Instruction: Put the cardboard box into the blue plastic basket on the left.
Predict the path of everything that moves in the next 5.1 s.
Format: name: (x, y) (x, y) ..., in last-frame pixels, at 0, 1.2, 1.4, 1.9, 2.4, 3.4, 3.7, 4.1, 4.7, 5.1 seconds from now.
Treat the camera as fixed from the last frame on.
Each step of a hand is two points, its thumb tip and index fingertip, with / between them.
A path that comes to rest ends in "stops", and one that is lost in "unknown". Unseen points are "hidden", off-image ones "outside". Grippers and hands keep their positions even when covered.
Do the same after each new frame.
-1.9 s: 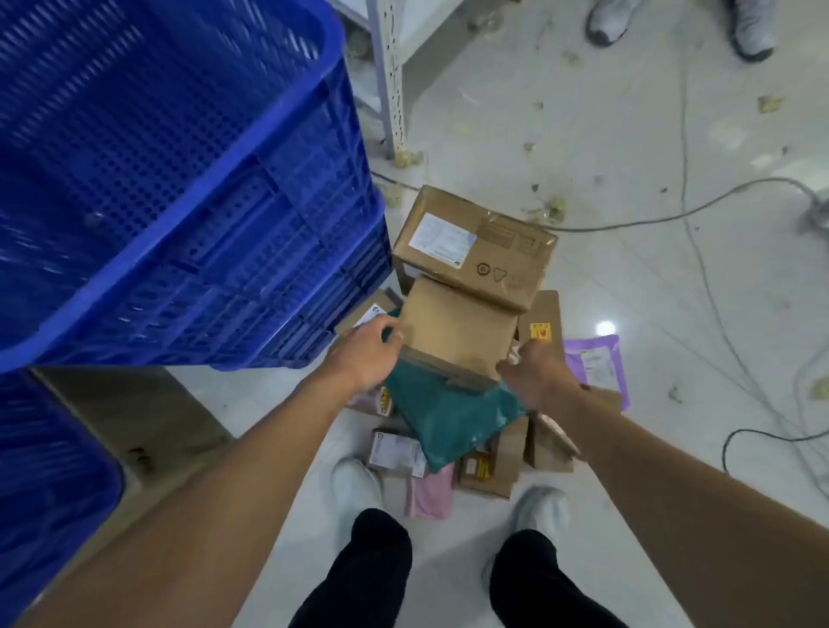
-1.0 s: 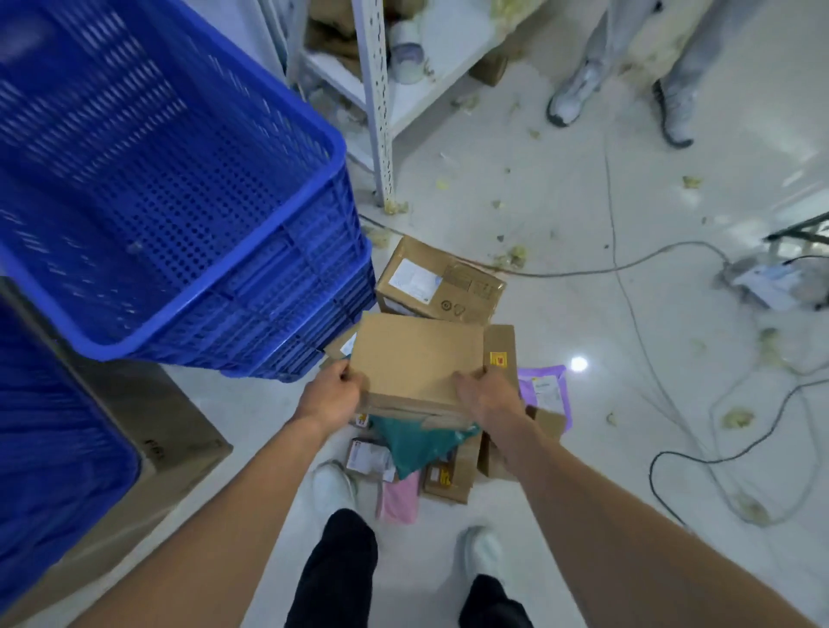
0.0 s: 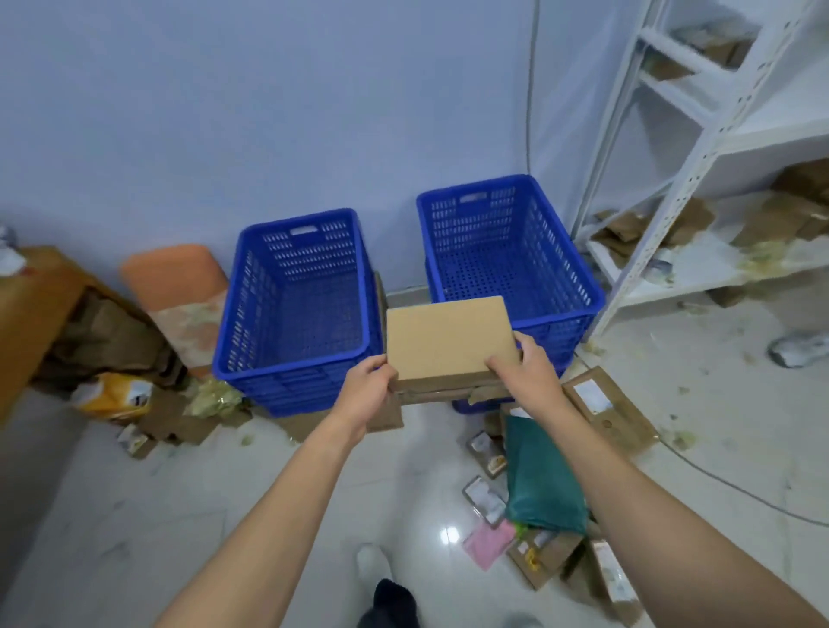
small plain cardboard box: (449, 346) (292, 254) (290, 249) (278, 257) (294, 308) (290, 371) (287, 364) stops
left hand: (394, 372)/(406, 361) (252, 270)/(255, 265) (249, 269)/(252, 262) (248, 272)/(248, 269) (265, 319)/(264, 316) (269, 376)/(270, 381) (273, 365)/(270, 373) (270, 329)/(268, 339) (270, 264)/(266, 270) (309, 279)/(307, 289)
right hand: (486, 356)/(507, 333) (326, 243)/(336, 239) (321, 242)/(331, 238) (300, 257)/(317, 254) (310, 306)/(329, 301) (307, 367)/(321, 371) (303, 360)/(318, 367) (319, 323)/(330, 333) (342, 274)/(358, 285) (377, 317)/(385, 333)

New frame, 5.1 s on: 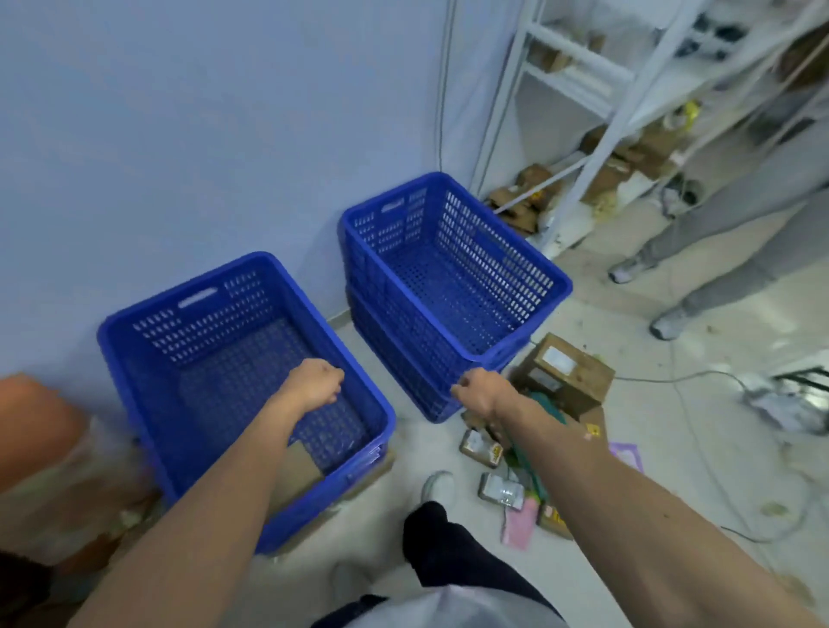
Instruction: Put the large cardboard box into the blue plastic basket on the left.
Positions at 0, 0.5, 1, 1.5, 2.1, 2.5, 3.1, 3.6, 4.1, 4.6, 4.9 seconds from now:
large cardboard box with white labels: (566, 373) (566, 373) (566, 373) (566, 373) (566, 373) (570, 375) (597, 364) (674, 345) (702, 324) (611, 383) (512, 464)
left hand: (338, 375)/(340, 388) (489, 410)/(486, 423) (619, 447)/(600, 455) (620, 409)/(607, 423) (566, 366)/(556, 360) (539, 374)/(538, 359) (562, 358)/(575, 344) (646, 338)/(657, 317) (693, 317)/(706, 290) (561, 433)/(563, 411) (419, 551)/(430, 527)
right hand: (456, 389)/(465, 402) (621, 496)/(620, 498) (713, 520)/(708, 538) (709, 486)/(702, 492) (626, 406)/(626, 415) (588, 399)/(598, 398) (628, 377)/(635, 378) (743, 361)/(743, 348) (807, 308)/(801, 276) (740, 336)/(738, 264) (638, 411)/(626, 320)

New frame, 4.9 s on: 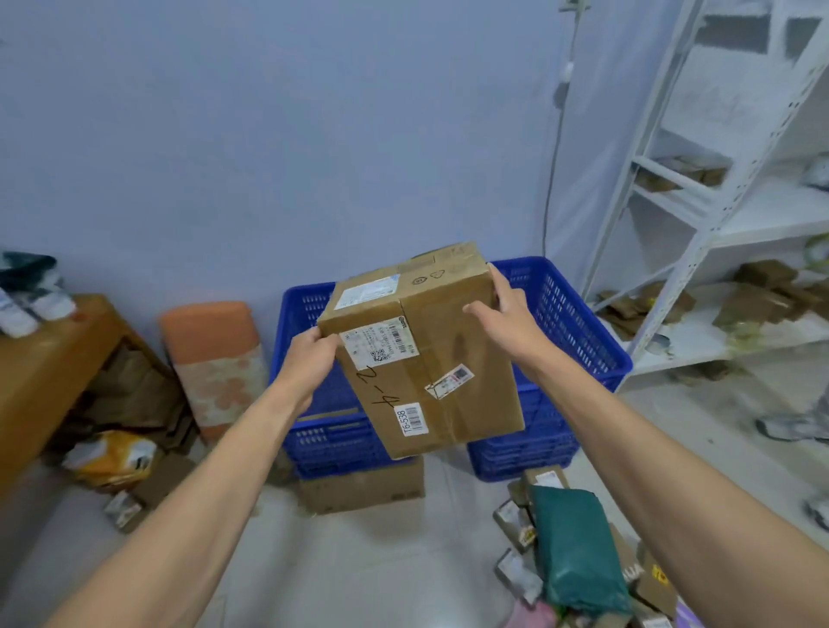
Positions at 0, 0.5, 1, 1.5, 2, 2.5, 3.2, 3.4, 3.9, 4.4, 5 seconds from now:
large cardboard box with white labels: (422, 352) (356, 321) (331, 297) (309, 301) (327, 322) (339, 323) (350, 354) (351, 364) (353, 374) (344, 353) (342, 351)
left hand: (343, 339)/(353, 334) (290, 320)/(286, 302) (274, 305)/(279, 298) (265, 309)/(264, 299) (274, 322)/(285, 339) (297, 338)/(310, 345) (305, 369)/(315, 375) (310, 379)/(320, 381) (319, 384)/(336, 389) (317, 357)/(329, 362) (313, 316)/(330, 336)
right hand: (467, 300)/(481, 259) (391, 267)/(393, 233) (360, 248)/(353, 231) (325, 260)/(332, 236) (325, 281)/(333, 275) (316, 283)/(315, 273) (320, 321)/(324, 312) (324, 332)/(327, 322) (326, 349)/(328, 338) (336, 356)/(336, 348) (352, 323)/(354, 324)

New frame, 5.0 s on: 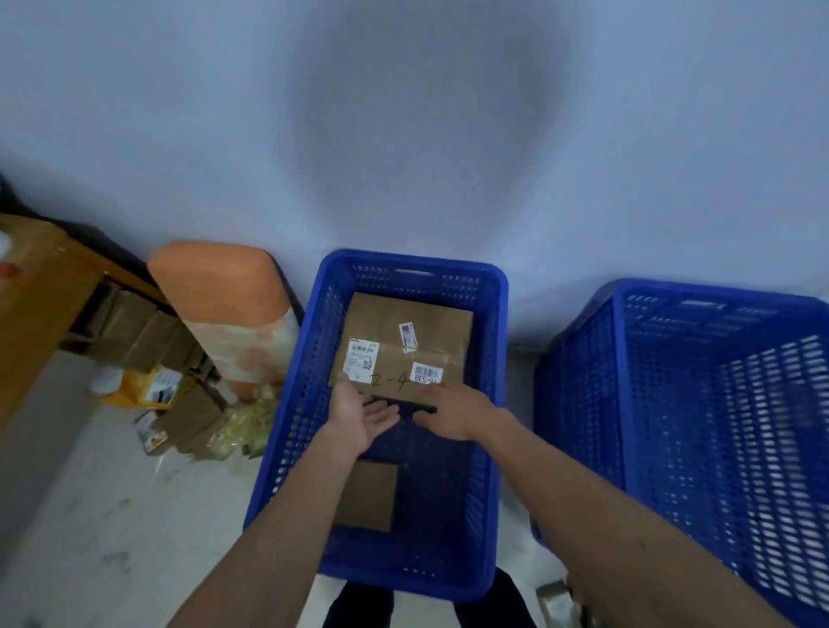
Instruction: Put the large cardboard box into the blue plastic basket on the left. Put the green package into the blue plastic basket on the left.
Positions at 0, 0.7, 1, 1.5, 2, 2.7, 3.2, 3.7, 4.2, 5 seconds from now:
left hand: (349, 369)/(375, 397) (429, 495)/(435, 521) outside outside outside outside outside outside outside outside
right hand: (413, 414)/(419, 391) (534, 586)/(567, 549) outside outside outside outside outside outside outside outside

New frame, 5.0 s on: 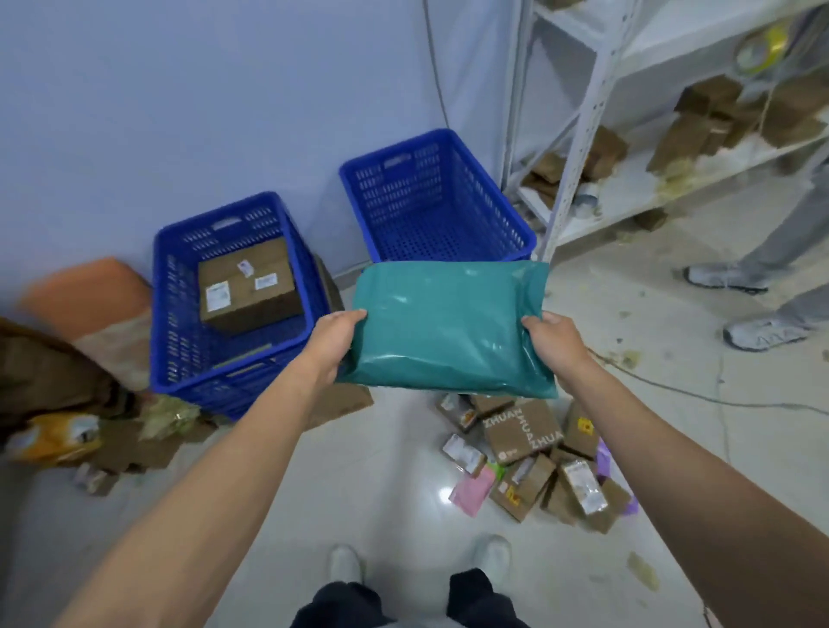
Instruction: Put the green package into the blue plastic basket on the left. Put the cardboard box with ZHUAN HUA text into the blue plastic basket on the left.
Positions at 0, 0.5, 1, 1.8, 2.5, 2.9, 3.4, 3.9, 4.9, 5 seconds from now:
green plastic package: (448, 326) (260, 305) (195, 286) (223, 255) (248, 279) (248, 277) stops
left hand: (365, 313)/(372, 320) (142, 323)/(155, 315) (85, 303)/(88, 295) (164, 260)/(166, 259) (229, 300)/(215, 275) (231, 299)/(216, 274) (218, 291)/(207, 277) (206, 273)/(202, 263) (327, 331)/(336, 334) (363, 350)/(370, 355)
right hand: (524, 320)/(514, 326) (307, 280)/(302, 286) (217, 253)/(211, 260) (231, 230)/(242, 229) (268, 279)/(295, 270) (269, 274)/(291, 267) (254, 268)/(278, 255) (260, 264)/(283, 261) (423, 413)/(430, 425) (457, 438)/(467, 447)

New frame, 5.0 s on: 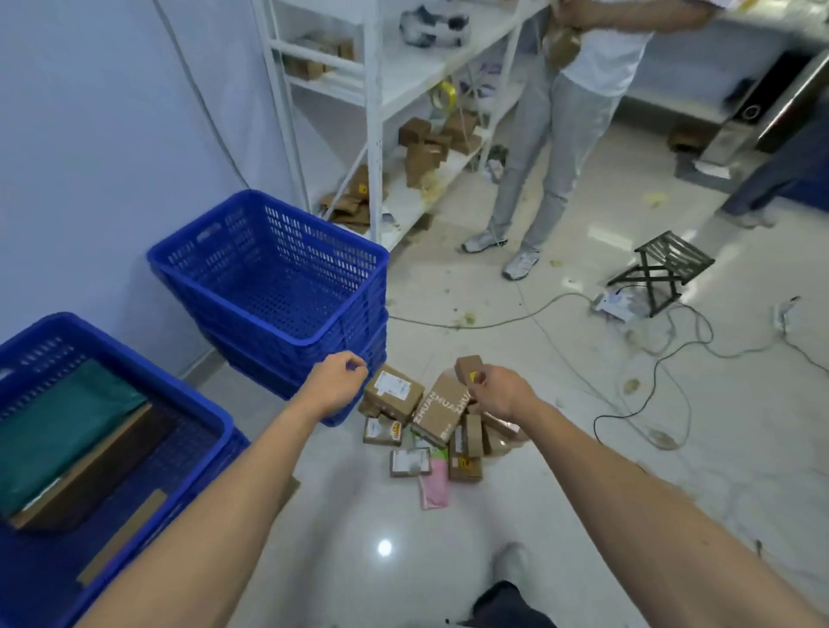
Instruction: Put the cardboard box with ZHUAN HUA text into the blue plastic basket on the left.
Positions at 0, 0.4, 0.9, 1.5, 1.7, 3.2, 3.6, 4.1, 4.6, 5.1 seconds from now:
cardboard box with ZHUAN HUA text: (442, 407) (442, 407) (442, 407) (442, 407) (442, 413) (368, 363) (348, 366) (288, 402) (162, 431) (40, 404)
left hand: (363, 368)/(368, 370) (456, 368)/(458, 374) (440, 390)/(442, 396) (430, 424)/(432, 432) (422, 420)/(427, 430) (293, 381)/(327, 397) (289, 398)/(292, 406) (193, 468)/(213, 453) (72, 507)/(60, 491) outside
right hand: (473, 386)/(480, 391) (552, 380)/(557, 386) (524, 365)/(523, 364) (468, 388)/(470, 381) (451, 394)/(456, 389) (389, 304)/(388, 316) (386, 286)/(376, 325) (324, 309)/(312, 340) (198, 371)/(204, 378) (72, 347)/(84, 357)

